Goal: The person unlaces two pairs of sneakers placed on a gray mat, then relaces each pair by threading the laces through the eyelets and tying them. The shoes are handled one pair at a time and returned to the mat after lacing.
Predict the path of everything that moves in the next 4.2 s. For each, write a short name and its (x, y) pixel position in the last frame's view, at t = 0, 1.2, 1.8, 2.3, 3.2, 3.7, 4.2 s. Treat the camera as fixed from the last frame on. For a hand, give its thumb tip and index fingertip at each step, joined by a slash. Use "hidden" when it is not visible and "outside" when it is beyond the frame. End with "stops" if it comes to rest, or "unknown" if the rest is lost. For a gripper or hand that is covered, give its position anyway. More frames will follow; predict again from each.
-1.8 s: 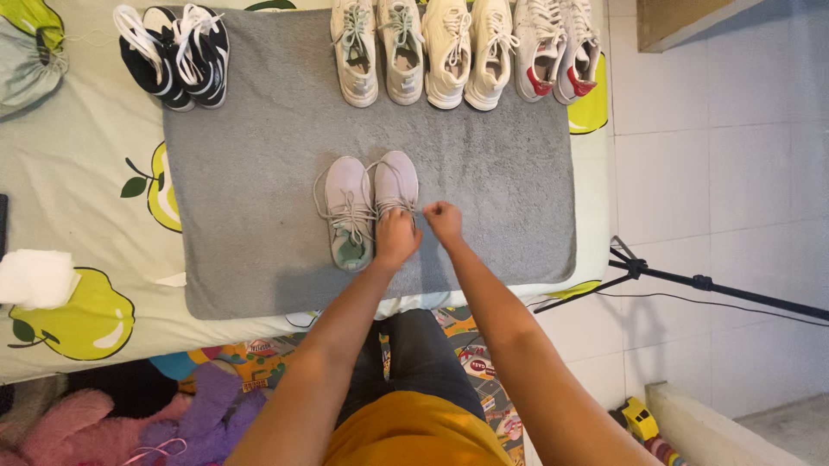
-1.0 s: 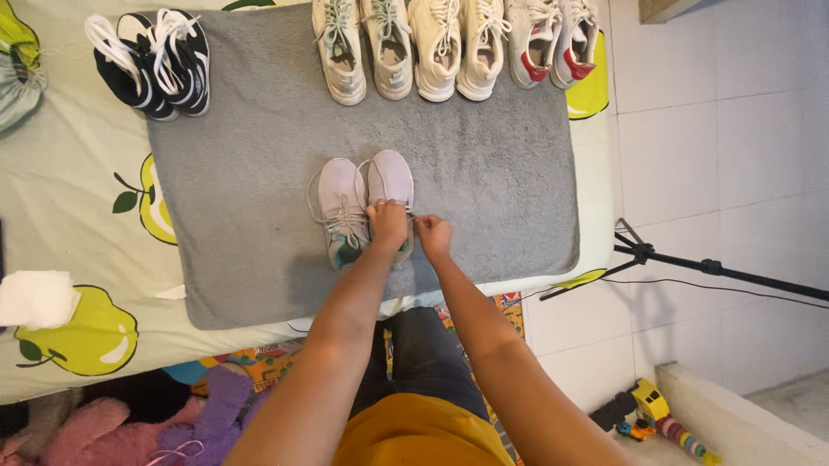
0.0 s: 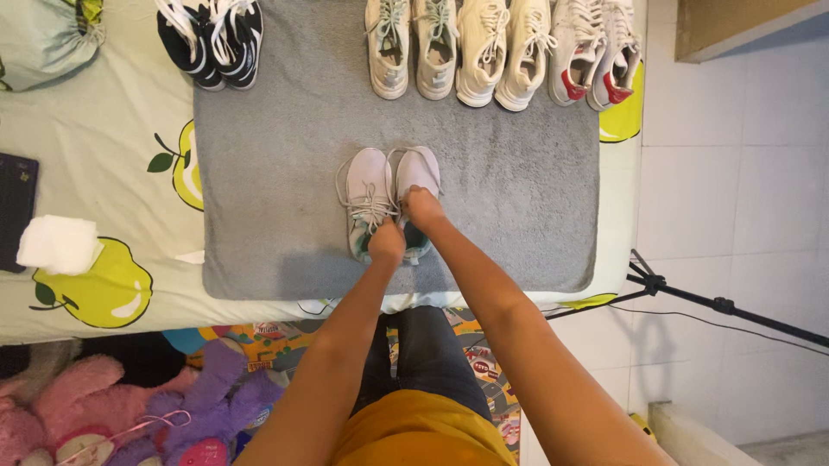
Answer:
gray shoelace: (400, 192) (404, 197) (435, 199) (437, 184) (408, 183) (403, 183) (398, 191)
left hand: (400, 226)/(389, 224) (391, 218)/(388, 223) (400, 211)/(393, 207) (425, 191)/(426, 192) (437, 200)/(436, 199) (361, 152)/(362, 150) (358, 149)/(346, 138)
right hand: (406, 206)/(409, 205) (407, 202)/(409, 201) (470, 172)/(472, 170) (436, 208)/(439, 212) (439, 215)/(443, 219) stops

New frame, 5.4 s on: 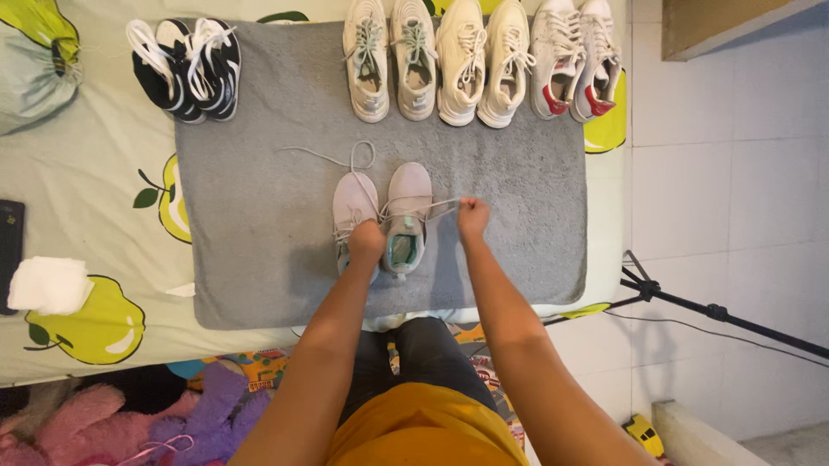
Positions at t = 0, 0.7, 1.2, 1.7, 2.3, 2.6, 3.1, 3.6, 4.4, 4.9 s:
gray shoelace: (391, 214) (381, 214) (393, 215) (385, 213) (399, 201) (385, 202) (364, 195) (373, 200) stops
left hand: (377, 228)/(375, 228) (383, 226)/(376, 229) (384, 224)/(377, 223) (416, 212)/(415, 213) (396, 200)/(396, 191) (420, 216)/(420, 216) (318, 180)/(313, 170) (420, 215)/(420, 211) (416, 231)/(415, 231) (418, 227)/(416, 221)
right hand: (462, 190)/(464, 197) (412, 204)/(413, 200) (460, 191)/(464, 191) (424, 223)/(428, 233) stops

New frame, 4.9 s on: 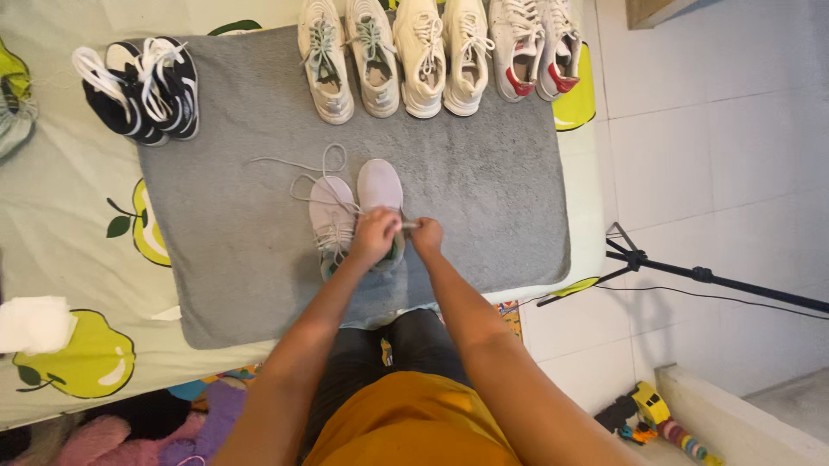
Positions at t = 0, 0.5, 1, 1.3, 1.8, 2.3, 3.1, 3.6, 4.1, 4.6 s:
gray shoelace: (352, 207) (345, 197) (347, 198) (342, 197) (321, 217) (350, 194) (339, 190) (359, 187) (348, 196) (355, 197)
left hand: (398, 225)/(395, 220) (364, 230)/(359, 235) (368, 207)/(369, 217) (345, 204)/(349, 217) (276, 172)/(277, 175) (376, 218)/(370, 219) (359, 203)/(345, 190) (370, 216)/(366, 216) (350, 209)/(346, 206) (368, 213)/(371, 215)
right hand: (409, 222)/(411, 225) (386, 213)/(391, 207) (402, 231)/(411, 216) (402, 227)/(413, 220) (404, 224)/(416, 218) (399, 224)/(411, 219) (396, 223)/(405, 209) (401, 225)/(391, 217) (392, 221)/(390, 214) (379, 211)/(374, 209)

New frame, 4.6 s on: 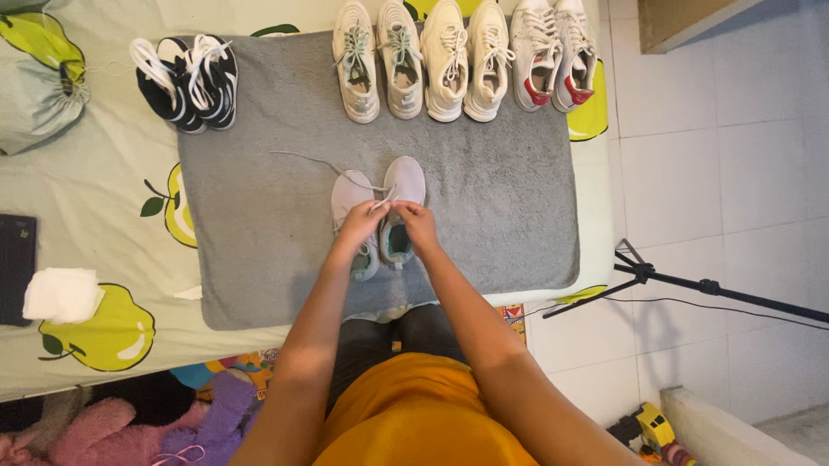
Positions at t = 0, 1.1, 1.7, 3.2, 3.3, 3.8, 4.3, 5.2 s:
gray shoelace: (373, 192) (370, 240) (385, 216) (419, 213) (421, 223) (400, 219) (408, 198) (414, 188)
left hand: (386, 207)/(388, 210) (377, 204)/(387, 209) (378, 181)/(393, 180) (375, 201)/(375, 216) (386, 199)/(386, 214) (401, 160)/(406, 177) (410, 132)/(411, 147) (354, 214)/(353, 213)
right hand: (396, 206)/(391, 204) (388, 225)/(382, 228) (417, 210)/(411, 210) (508, 171)/(503, 170) (494, 178)/(498, 173) (384, 207)/(385, 186) (412, 222)/(402, 224) (415, 195)/(414, 195)

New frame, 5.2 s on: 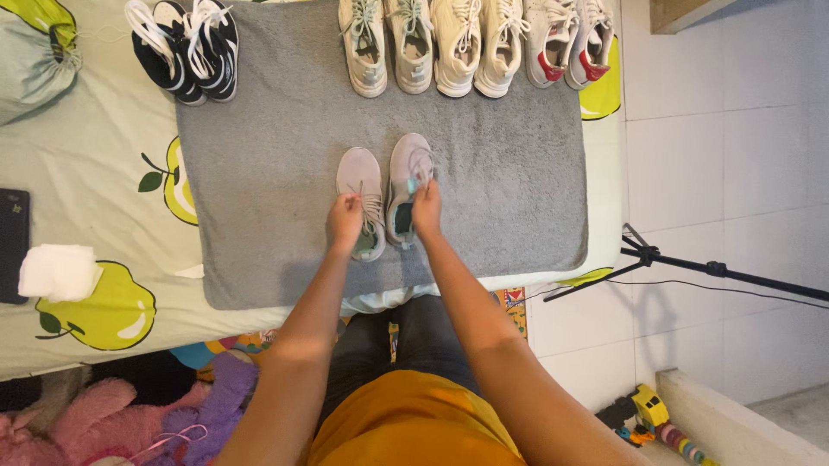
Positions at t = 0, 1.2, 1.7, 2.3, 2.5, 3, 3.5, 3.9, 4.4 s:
gray shoelace: (422, 171) (416, 197) (415, 203) stops
gray shoelace: (369, 207) (369, 207) (360, 209) (358, 212) (360, 214) stops
left hand: (357, 198)/(355, 198) (393, 223)/(391, 223) (352, 222)/(344, 212) (362, 219)/(360, 215) (358, 219)/(358, 219) (347, 208)/(349, 217) (360, 228)/(348, 213) (313, 225)/(317, 218) (318, 223)/(323, 224)
right hand: (419, 180)/(418, 180) (392, 224)/(400, 221) (426, 210)/(422, 207) (370, 215)/(377, 216) (374, 199)/(374, 201) (373, 218)/(371, 205) (378, 219)/(380, 213) (449, 177)/(443, 174) (450, 180)/(448, 179)

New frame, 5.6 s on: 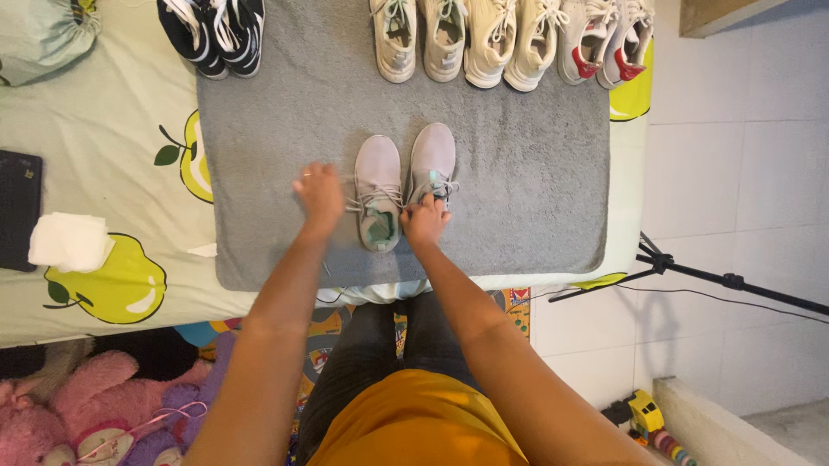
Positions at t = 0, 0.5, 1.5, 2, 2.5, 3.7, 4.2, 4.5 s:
gray shoelace: (367, 198) (351, 198) (346, 205) (346, 202) (348, 205) (354, 201) stops
left hand: (336, 177)/(331, 168) (397, 200)/(395, 195) (310, 201)/(300, 193) (353, 215)/(352, 215) (357, 217)/(356, 218) (356, 216)/(352, 208) (357, 212)/(358, 210) (357, 214)/(359, 209)
right hand: (404, 214)/(407, 211) (405, 212)/(408, 212) (394, 200)/(399, 199) (372, 203)/(376, 202) (376, 192)/(375, 185) (365, 211)/(367, 210) stops

